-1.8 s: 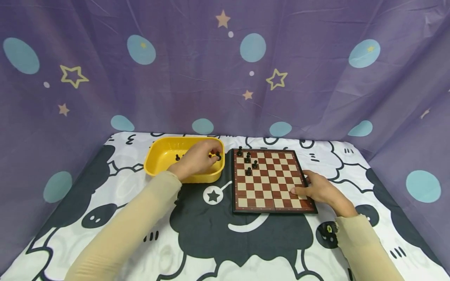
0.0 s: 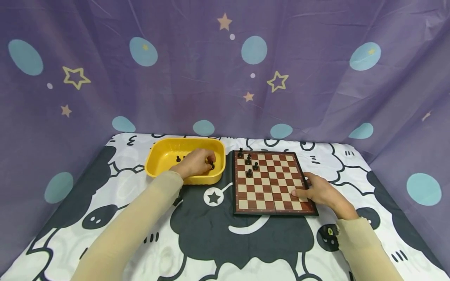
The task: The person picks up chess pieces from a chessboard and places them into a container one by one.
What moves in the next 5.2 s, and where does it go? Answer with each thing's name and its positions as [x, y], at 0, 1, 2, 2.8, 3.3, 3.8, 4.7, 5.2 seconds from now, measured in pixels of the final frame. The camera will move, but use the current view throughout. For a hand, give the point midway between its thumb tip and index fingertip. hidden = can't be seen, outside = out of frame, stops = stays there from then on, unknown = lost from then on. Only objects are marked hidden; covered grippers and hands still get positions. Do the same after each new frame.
left hand: [208, 165] [208, 162] [222, 162] [241, 169] [246, 170] stops

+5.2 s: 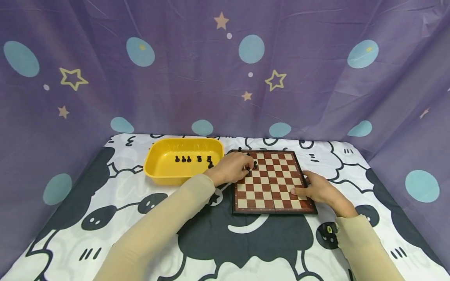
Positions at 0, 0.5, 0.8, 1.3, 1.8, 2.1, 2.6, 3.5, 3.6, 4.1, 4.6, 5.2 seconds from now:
black chess piece: [248, 171] [238, 168] [229, 165] [208, 158] [202, 163] stops
left hand: [246, 170] [235, 167] [228, 165] [207, 158] [198, 161] [197, 163] [197, 164] [196, 164] [196, 164] [194, 163] [195, 163] [206, 164]

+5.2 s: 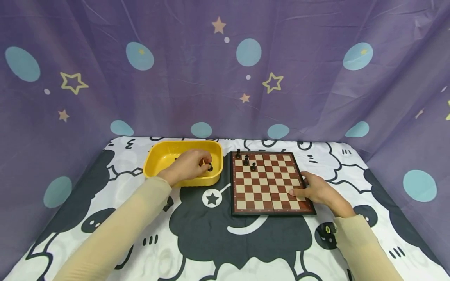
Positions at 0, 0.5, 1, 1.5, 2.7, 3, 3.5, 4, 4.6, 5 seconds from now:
black chess piece: [246, 161] [246, 161] [246, 161] [246, 161] [246, 160] [247, 160] [246, 160] [233, 157] [208, 159] [196, 160]
left hand: [205, 165] [217, 164] [228, 161] [237, 158] [243, 157] [243, 158] [242, 158] [230, 158] [204, 159] [193, 161]

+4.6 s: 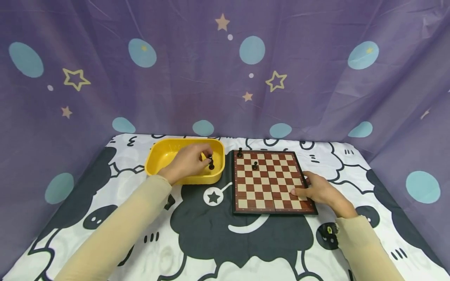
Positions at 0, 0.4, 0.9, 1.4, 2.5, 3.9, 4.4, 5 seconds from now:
black chess piece: [210, 158] [198, 159] [194, 164] stops
left hand: [206, 158] [195, 159] [190, 161] [188, 162] [188, 161] [222, 159] [238, 160] [249, 162]

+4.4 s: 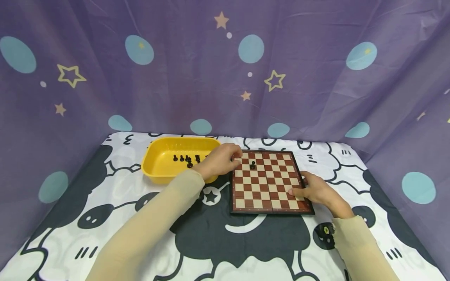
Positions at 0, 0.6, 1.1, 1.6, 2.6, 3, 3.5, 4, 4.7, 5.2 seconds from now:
black chess piece: [252, 165] [252, 165] [252, 166] [252, 163] [252, 164] [249, 165] [240, 167] [229, 166] [207, 162] [188, 160]
left hand: [236, 160] [247, 162] [250, 163] [251, 163] [250, 164] [247, 165] [237, 167] [226, 168] [205, 163] [184, 162]

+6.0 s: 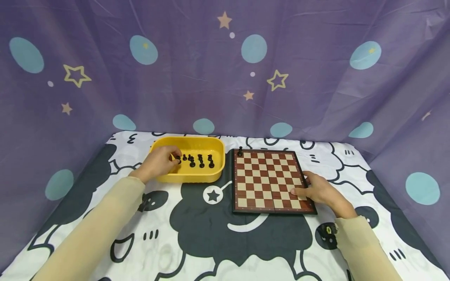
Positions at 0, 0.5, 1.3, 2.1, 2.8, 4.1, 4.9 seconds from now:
left hand: [175, 159] [179, 160] [180, 162] [177, 161] [182, 163] [226, 155] [236, 148]

